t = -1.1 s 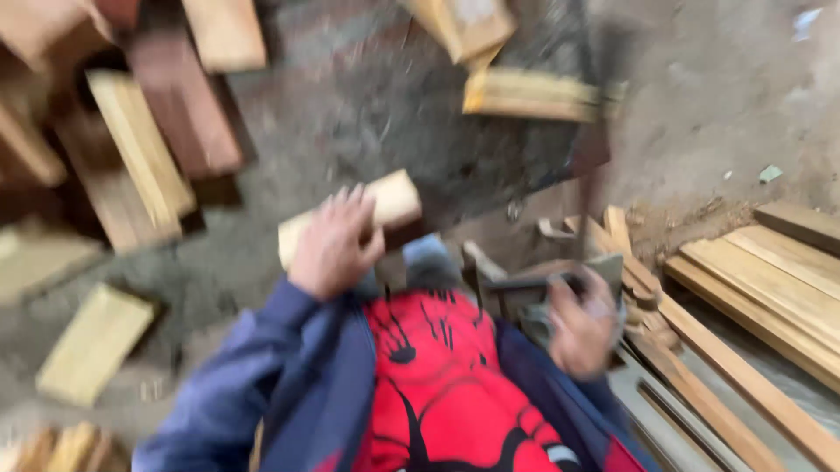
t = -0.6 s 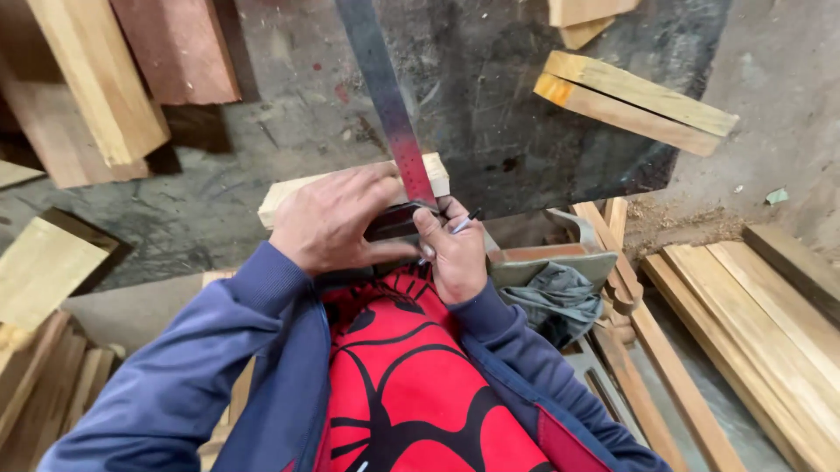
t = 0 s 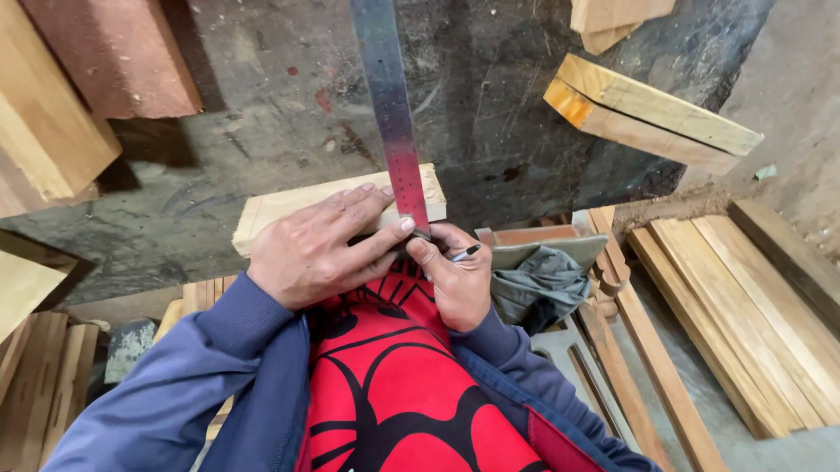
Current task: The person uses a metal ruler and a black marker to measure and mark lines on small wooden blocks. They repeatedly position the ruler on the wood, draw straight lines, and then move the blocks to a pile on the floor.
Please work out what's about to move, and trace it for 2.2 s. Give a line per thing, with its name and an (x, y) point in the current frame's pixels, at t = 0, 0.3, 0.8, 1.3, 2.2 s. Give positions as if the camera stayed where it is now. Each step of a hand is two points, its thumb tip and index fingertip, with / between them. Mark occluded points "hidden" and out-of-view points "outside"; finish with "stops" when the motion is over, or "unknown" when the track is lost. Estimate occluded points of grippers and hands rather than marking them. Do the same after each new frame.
metal try square ruler: (392, 118) (395, 120) (397, 120) (396, 122) (411, 136)
black and white marker: (462, 254) (463, 254) (461, 255) (483, 277) (456, 269)
right hand: (409, 236)/(411, 232) (408, 237)/(409, 232) (412, 237)/(412, 233) (485, 248)/(449, 238) (422, 241)/(410, 241)

